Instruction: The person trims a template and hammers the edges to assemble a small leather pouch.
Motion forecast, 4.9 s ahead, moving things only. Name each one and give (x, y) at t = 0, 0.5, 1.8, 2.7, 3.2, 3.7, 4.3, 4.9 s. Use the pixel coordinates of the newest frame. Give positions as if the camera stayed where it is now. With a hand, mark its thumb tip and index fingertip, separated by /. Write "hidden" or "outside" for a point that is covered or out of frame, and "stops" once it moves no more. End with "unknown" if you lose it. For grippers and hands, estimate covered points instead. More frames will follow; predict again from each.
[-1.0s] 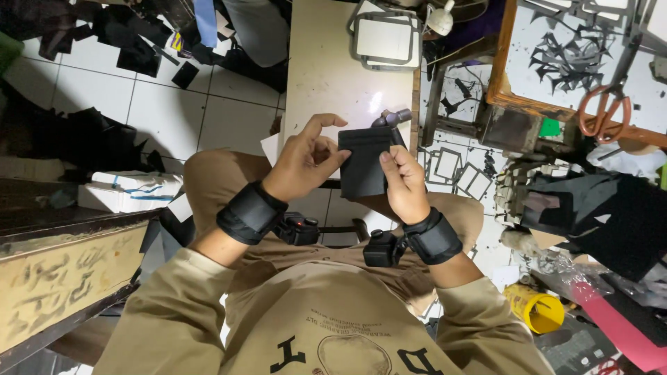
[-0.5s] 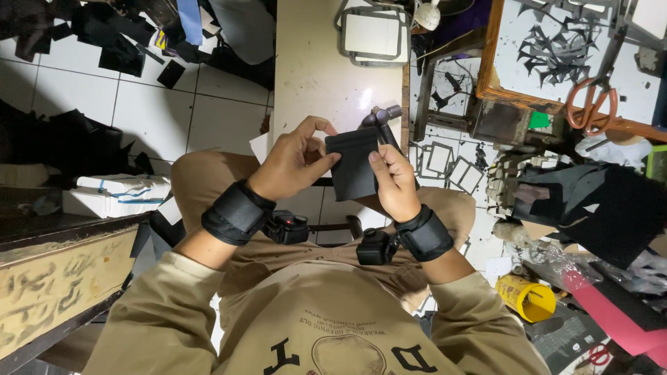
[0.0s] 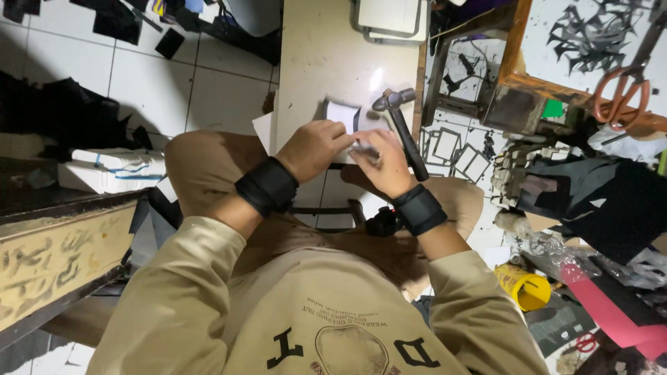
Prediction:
left hand: (338, 146)/(348, 139) (334, 156)/(334, 147) (340, 160)/(341, 144) (341, 158)/(338, 149) (340, 156)/(335, 136) (341, 154)/(336, 125) (335, 150)/(334, 125) (336, 152)/(335, 126)
right hand: (355, 151)/(356, 135) (350, 158)/(350, 152) (357, 163)/(352, 153) (356, 158)/(350, 155) (352, 157)/(348, 153) (349, 158)/(343, 153) stops

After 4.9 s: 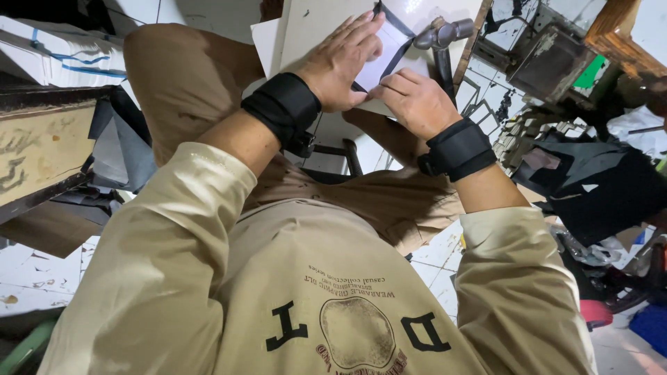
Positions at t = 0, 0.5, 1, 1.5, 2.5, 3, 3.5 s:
ball-peen hammer with black handle: (443, 65) (443, 65) (443, 65) (443, 65) (453, 64) (405, 123) (399, 119)
right hand: (388, 101)/(376, 93) (384, 90)/(380, 85) (383, 92)/(380, 87) (383, 91)/(382, 88) (440, 67)/(460, 47) (387, 117)/(401, 103) (386, 118)/(401, 101)

